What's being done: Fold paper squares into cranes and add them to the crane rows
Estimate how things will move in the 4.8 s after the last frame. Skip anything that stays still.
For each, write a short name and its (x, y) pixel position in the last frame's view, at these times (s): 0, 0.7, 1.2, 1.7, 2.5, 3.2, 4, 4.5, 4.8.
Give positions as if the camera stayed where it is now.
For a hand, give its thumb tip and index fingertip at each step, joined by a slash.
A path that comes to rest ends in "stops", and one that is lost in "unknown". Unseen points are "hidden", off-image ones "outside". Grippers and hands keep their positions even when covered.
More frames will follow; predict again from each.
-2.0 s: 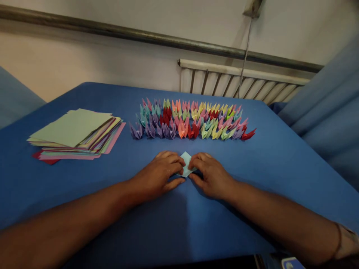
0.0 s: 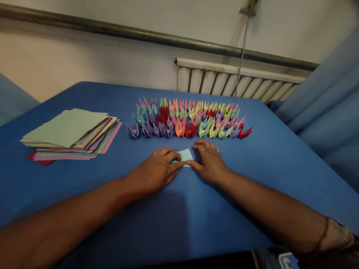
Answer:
light blue folded origami paper: (185, 158) (185, 159) (184, 159) (182, 162) (183, 161) (181, 161) (184, 171) stops
left hand: (179, 171)/(188, 166) (178, 169)/(186, 165) (176, 170)/(185, 165) (177, 168)/(186, 162) (178, 169)/(184, 162) (177, 168)/(182, 162) (181, 177)/(185, 171) (182, 166)/(181, 168) (181, 165)/(179, 165)
right hand: (189, 161)/(192, 150) (186, 166)/(185, 145) (189, 162)/(186, 154) (188, 166)/(183, 165) (193, 163)/(191, 157) (190, 166)/(186, 166) (185, 176)/(185, 167) (190, 168)/(192, 170) (192, 170)/(189, 170)

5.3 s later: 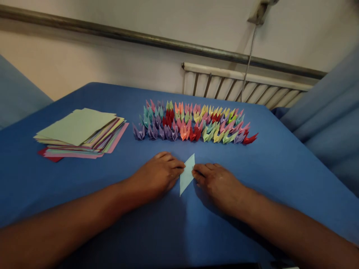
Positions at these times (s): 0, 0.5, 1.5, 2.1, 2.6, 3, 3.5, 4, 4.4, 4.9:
light blue folded origami paper: (187, 173) (187, 173) (187, 172) (183, 173) (188, 170) (186, 152) (188, 164) stops
left hand: (180, 177)/(187, 173) (181, 182)/(190, 171) (184, 188)/(194, 174) (184, 180)/(190, 174) (181, 169)/(186, 164) (186, 162)/(183, 154) (189, 169)/(184, 166) (188, 170)/(185, 163) (189, 176)/(188, 163) (187, 166)/(186, 167)
right hand: (198, 182)/(191, 176) (199, 182)/(191, 176) (203, 185)/(193, 182) (189, 169)/(184, 159) (192, 170)/(195, 169) (192, 160)/(197, 162) (188, 169)/(192, 174) (191, 162)/(192, 171) (191, 160)/(192, 171) (185, 176)/(188, 171)

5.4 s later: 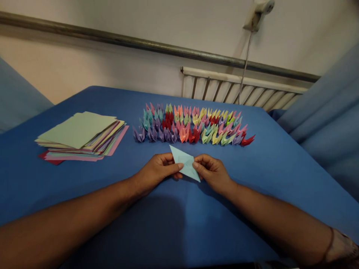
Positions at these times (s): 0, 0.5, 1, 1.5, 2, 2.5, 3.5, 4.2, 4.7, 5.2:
light blue folded origami paper: (185, 163) (187, 162) (182, 164) (180, 160) (180, 158) (180, 159) (191, 176) (183, 172) (185, 178) (185, 178)
left hand: (186, 166)/(186, 167) (185, 163)/(185, 163) (184, 160)/(182, 159) (177, 155)/(178, 153) (177, 155)/(174, 155) (177, 155)/(176, 153) (186, 164)/(187, 173) (187, 166)/(183, 166) (182, 161)/(180, 173) (182, 159)/(181, 167)
right hand: (191, 165)/(192, 167) (193, 167)/(192, 170) (187, 176)/(188, 173) (192, 169)/(188, 170) (195, 163)/(190, 169) (194, 165)/(190, 168) (191, 169)/(192, 170) (196, 162)/(192, 163) (187, 172)/(194, 174) (189, 170)/(193, 176)

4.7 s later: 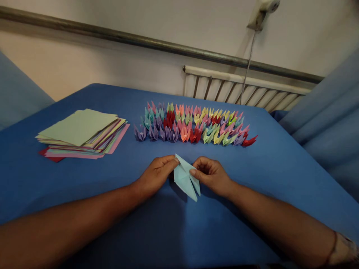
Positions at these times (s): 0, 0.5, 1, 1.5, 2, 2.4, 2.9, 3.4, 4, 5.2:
light blue folded origami paper: (186, 178) (186, 177) (187, 179) (190, 166) (187, 169) (187, 177) (186, 179) (185, 178) (190, 170) (194, 168)
left hand: (184, 160)/(181, 172) (183, 158)/(183, 167) (180, 156)/(186, 164) (187, 160)/(190, 163) (193, 171)/(187, 170) (193, 179)/(187, 176) (193, 176)/(188, 177) (191, 176)/(189, 171) (188, 172)/(192, 171) (195, 168)/(195, 170)
right hand: (189, 172)/(195, 174) (191, 169)/(194, 175) (189, 171)/(193, 177) (194, 162)/(198, 166) (190, 170)/(194, 172) (193, 165)/(197, 170) (195, 167)/(197, 168) (194, 165)/(197, 164) (200, 163)/(198, 163) (203, 163)/(203, 162)

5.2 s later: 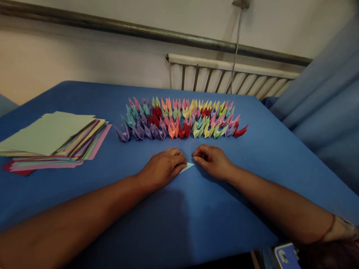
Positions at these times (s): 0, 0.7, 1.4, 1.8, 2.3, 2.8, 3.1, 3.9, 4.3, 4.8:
light blue folded origami paper: (185, 167) (184, 166) (176, 168) (171, 170) (176, 169) (175, 169) stops
left hand: (186, 166)/(186, 169) (183, 173)/(191, 169) (167, 181)/(175, 170) (167, 182)/(172, 174) (174, 179)/(174, 177) (168, 173)/(168, 174) (167, 173)/(166, 175) (167, 170)/(168, 165) (173, 165)/(174, 163) (165, 174)/(170, 174)
right hand: (194, 160)/(194, 159) (198, 158)/(193, 151) (201, 175)/(189, 164) (177, 185)/(172, 170) (181, 176)/(179, 174) (183, 172)/(181, 172) (186, 179)/(172, 172) (184, 180)/(176, 175) stops

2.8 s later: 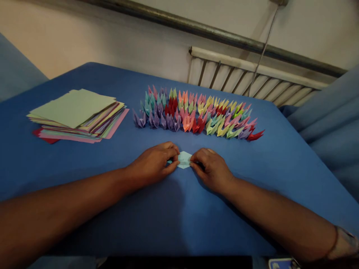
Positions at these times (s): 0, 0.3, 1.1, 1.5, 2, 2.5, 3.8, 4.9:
left hand: (178, 163)/(177, 164) (176, 162)/(175, 164) (177, 159)/(178, 155) (183, 156)/(184, 154) (174, 163)/(179, 164) (182, 165)/(183, 165) (176, 157)/(178, 157) (183, 156)/(185, 151)
right hand: (191, 164)/(190, 164) (194, 172)/(182, 163) (192, 173)/(184, 166) (191, 173)/(183, 167) (192, 174)/(183, 167) (188, 167)/(184, 164) (189, 158)/(188, 157) (186, 157)/(189, 154)

